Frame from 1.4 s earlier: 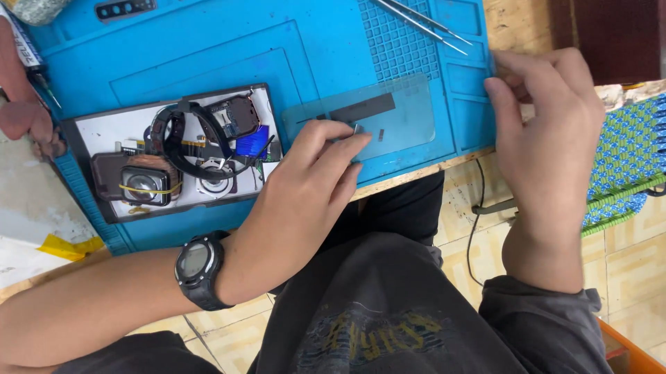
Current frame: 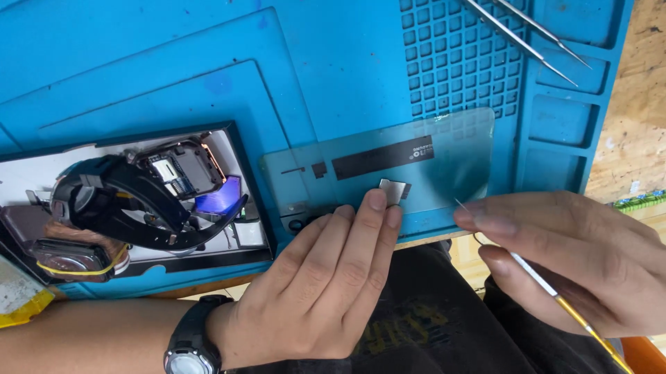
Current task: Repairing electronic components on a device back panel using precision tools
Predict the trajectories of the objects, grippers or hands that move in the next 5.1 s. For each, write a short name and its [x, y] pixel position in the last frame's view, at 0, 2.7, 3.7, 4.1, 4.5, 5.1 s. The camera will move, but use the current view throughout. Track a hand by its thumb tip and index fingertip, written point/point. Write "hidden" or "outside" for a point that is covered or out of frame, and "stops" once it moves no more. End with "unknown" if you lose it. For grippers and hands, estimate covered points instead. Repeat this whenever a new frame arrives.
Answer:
yellow-handled precision knife: [552, 293] hidden [504, 236] stops
small silver adhesive sheet: [390, 193] [375, 182] [376, 182] [375, 184] stops
left hand: [383, 256]/[399, 209] [376, 243]/[379, 200] [376, 248]/[382, 198] [378, 243]/[381, 199] [379, 243]/[382, 200] [379, 244]/[385, 204]

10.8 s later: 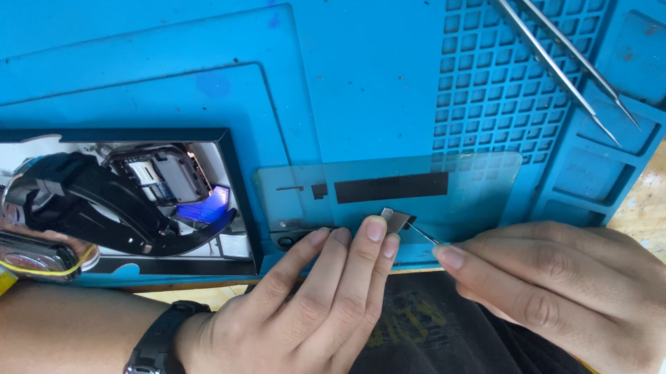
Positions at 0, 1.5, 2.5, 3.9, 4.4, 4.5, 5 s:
yellow-handled precision knife: [516, 298] [516, 297] [516, 297] hidden hidden hidden [621, 329]
small silver adhesive sheet: [392, 221] [390, 221] [390, 220] [388, 221] [388, 220] [387, 220] [377, 233]
left hand: [381, 294]/[397, 243] [385, 288]/[396, 242] [386, 278]/[397, 242] [382, 281]/[393, 244] [379, 278]/[393, 242] [382, 278]/[392, 242] [368, 286]/[379, 252]
right hand: [472, 307]/[439, 255] [474, 313]/[438, 252] [479, 322]/[440, 252] unknown

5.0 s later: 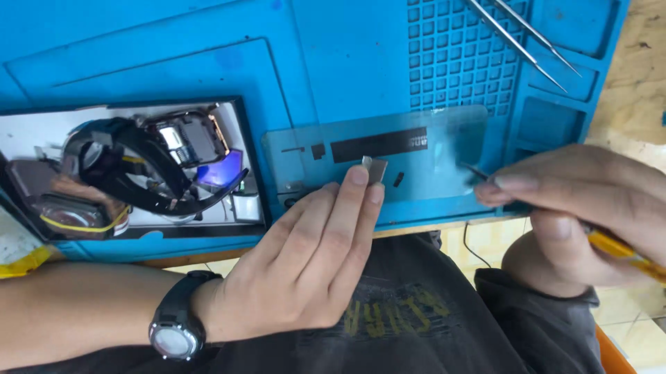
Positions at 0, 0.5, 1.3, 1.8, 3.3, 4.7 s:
yellow-handled precision knife: [583, 229] [627, 251] [537, 296] [468, 272] [478, 248] [487, 250]
small silver adhesive sheet: [374, 173] [361, 197] [367, 201] [375, 175] [380, 166] [380, 166]
tiny black adhesive piece: [399, 179] [399, 179] [399, 179] [399, 179] [419, 171] [425, 166]
left hand: [368, 221]/[376, 189] [352, 241]/[385, 218] [390, 256]/[386, 215] [398, 246]/[395, 186] [405, 238]/[400, 172] [404, 239]/[402, 176]
right hand: [545, 231]/[508, 183] [581, 207]/[563, 159] [514, 243]/[524, 228] [434, 245]/[438, 220] [453, 226]/[441, 205] [453, 227]/[447, 206]

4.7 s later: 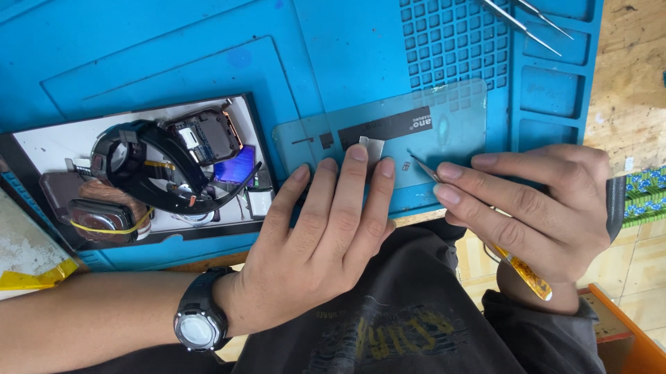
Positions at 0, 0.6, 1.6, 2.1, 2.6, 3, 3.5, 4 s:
yellow-handled precision knife: [481, 229] [480, 231] [483, 272] [498, 291] [517, 329] [528, 350] [520, 335] [525, 328]
transparent phone back panel: [381, 148] [381, 148] [381, 148] [381, 148] [381, 148] [369, 152] [393, 156] [387, 182]
small silver adhesive sheet: [368, 157] [370, 159] [366, 172] [359, 179] [355, 199] [352, 203] [369, 215] [369, 238]
left hand: [398, 225]/[390, 164] [395, 212]/[398, 161] [389, 221]/[412, 176] [388, 236]/[381, 193] [341, 235]/[340, 194] [307, 239]/[349, 206] [331, 232]/[362, 210] [335, 264]/[359, 241]
right hand: [446, 210]/[437, 191] [448, 206]/[438, 191] [445, 248]/[442, 218] [464, 262]/[462, 238] [481, 292]/[476, 275] [503, 319]/[492, 298] [494, 301]/[483, 286] [497, 299]/[492, 271]

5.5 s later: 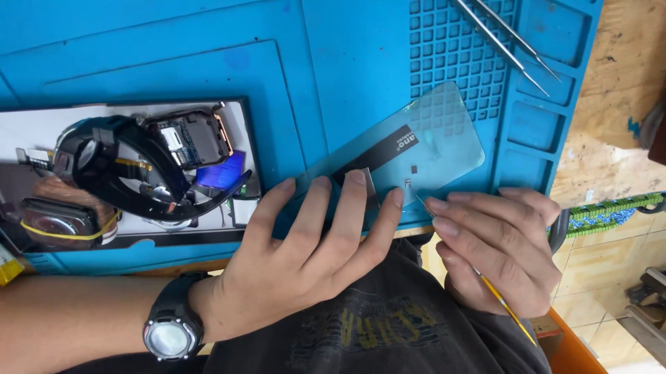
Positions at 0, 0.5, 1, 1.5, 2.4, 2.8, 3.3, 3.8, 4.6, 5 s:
yellow-handled precision knife: [475, 269] [468, 256] [467, 261] [473, 273] [485, 282] [470, 252] [476, 264] [477, 258] [500, 251] [500, 253]
small silver adhesive sheet: [364, 191] [367, 188] [365, 190] [362, 195] [365, 191] [369, 187] [370, 186] [369, 188] [389, 205] [404, 196]
left hand: [378, 220]/[397, 192] [385, 213]/[398, 186] [380, 217]/[400, 193] [382, 232]/[401, 205] [378, 222]/[401, 200] [386, 209]/[402, 185] [383, 199]/[404, 184] [385, 203]/[400, 185] [401, 230]/[399, 218] [424, 219]/[418, 205]
right hand: [444, 251]/[441, 227] [441, 242]/[436, 218] [440, 237]/[435, 219] [444, 245]/[437, 223] [448, 252]/[446, 231] [440, 236]/[441, 215] [446, 248]/[443, 227] [440, 249]/[451, 229] [466, 244]/[464, 218] [465, 245]/[462, 218]

